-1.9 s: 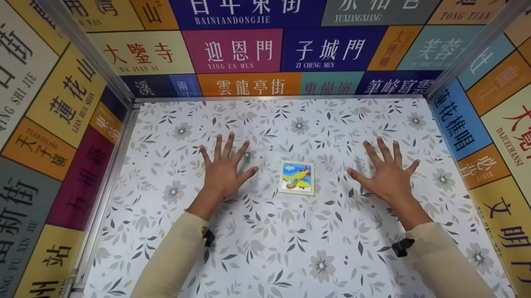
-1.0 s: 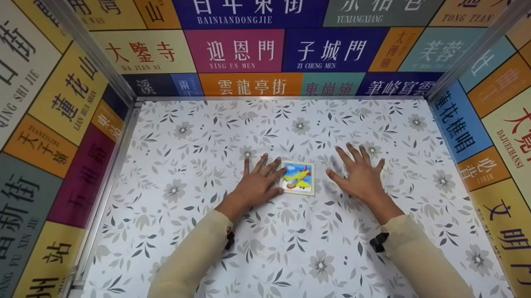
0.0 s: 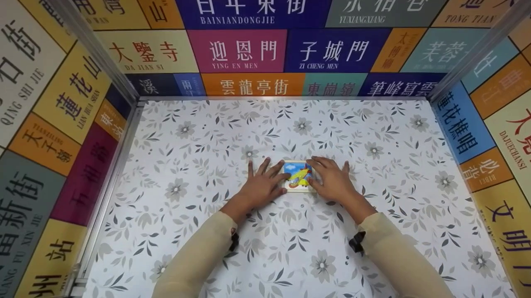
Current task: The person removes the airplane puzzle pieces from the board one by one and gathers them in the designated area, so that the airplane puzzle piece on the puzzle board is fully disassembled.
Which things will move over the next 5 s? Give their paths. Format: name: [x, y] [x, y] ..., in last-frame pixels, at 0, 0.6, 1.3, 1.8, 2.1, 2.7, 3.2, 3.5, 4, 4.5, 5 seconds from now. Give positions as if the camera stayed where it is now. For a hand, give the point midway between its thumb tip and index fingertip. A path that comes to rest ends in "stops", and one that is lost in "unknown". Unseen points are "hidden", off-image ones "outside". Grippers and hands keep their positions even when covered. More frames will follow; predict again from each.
blue puzzle piece with white cloud: [290, 167] [290, 167] [289, 167] [289, 167] [289, 168] [290, 169] [289, 169] [288, 169] [293, 165] [312, 164] [325, 165]
right hand: [313, 165] [300, 166] [295, 163] [294, 162] [295, 164] [294, 165] [294, 164] [292, 162] [297, 158] [317, 159] [331, 158]

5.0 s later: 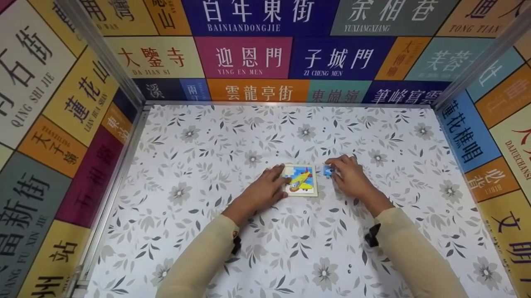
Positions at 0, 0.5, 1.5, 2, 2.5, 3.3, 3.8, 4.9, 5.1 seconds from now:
right hand: [334, 165] [337, 163] [319, 167] [304, 168] stops

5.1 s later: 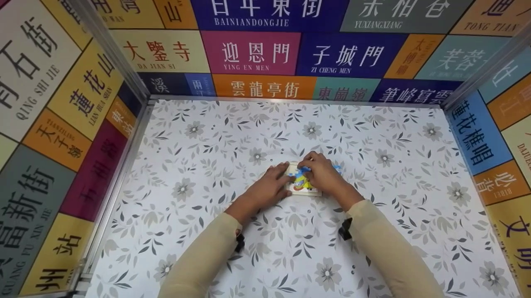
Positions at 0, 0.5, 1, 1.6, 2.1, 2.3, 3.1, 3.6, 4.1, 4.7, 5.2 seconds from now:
blue sky puzzle piece: [304, 170] [304, 169] [314, 168] [331, 168] [344, 169] [348, 169] [352, 172] stops
right hand: [306, 167] [307, 166] [316, 165] [334, 165] [346, 165] [350, 166] [354, 169] [355, 169] [351, 167] [331, 165] [319, 166]

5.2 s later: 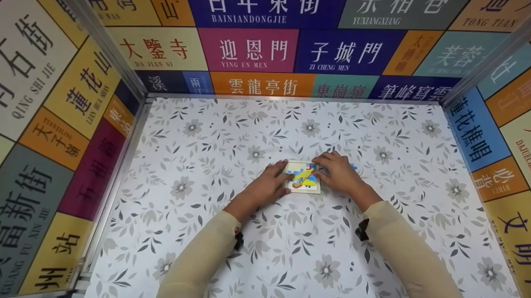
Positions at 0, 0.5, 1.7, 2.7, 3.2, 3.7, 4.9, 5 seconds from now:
puzzle piece with red and yellow airplane tail: [312, 166] [312, 167] [313, 168] [313, 169] [321, 168] [337, 168] [363, 168] [362, 168]
right hand: [318, 164] [314, 165] [314, 164] [314, 165] [324, 164] [339, 164] [366, 163] [366, 164]

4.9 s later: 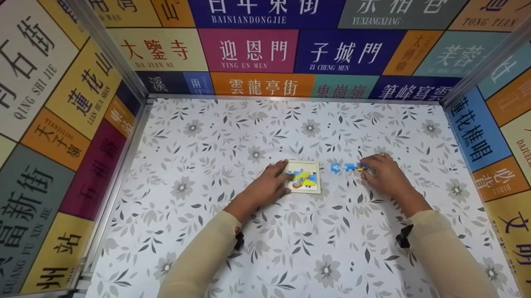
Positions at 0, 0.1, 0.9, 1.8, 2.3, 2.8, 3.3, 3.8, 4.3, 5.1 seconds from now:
right hand: [366, 163] [366, 164] [366, 166] [339, 159] [308, 168] [296, 171] stops

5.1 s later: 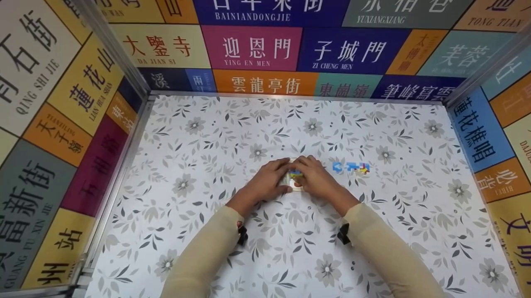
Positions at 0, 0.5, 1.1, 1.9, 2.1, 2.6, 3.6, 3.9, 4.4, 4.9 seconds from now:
blue puzzle piece with yellow wing tip: [295, 173] [298, 173] [315, 173] [337, 177] [339, 178] [339, 178] hidden hidden hidden hidden
right hand: [295, 168] [298, 168] [316, 170] [338, 174] [340, 175] [341, 175] [316, 169] [308, 170] [304, 171] [303, 171]

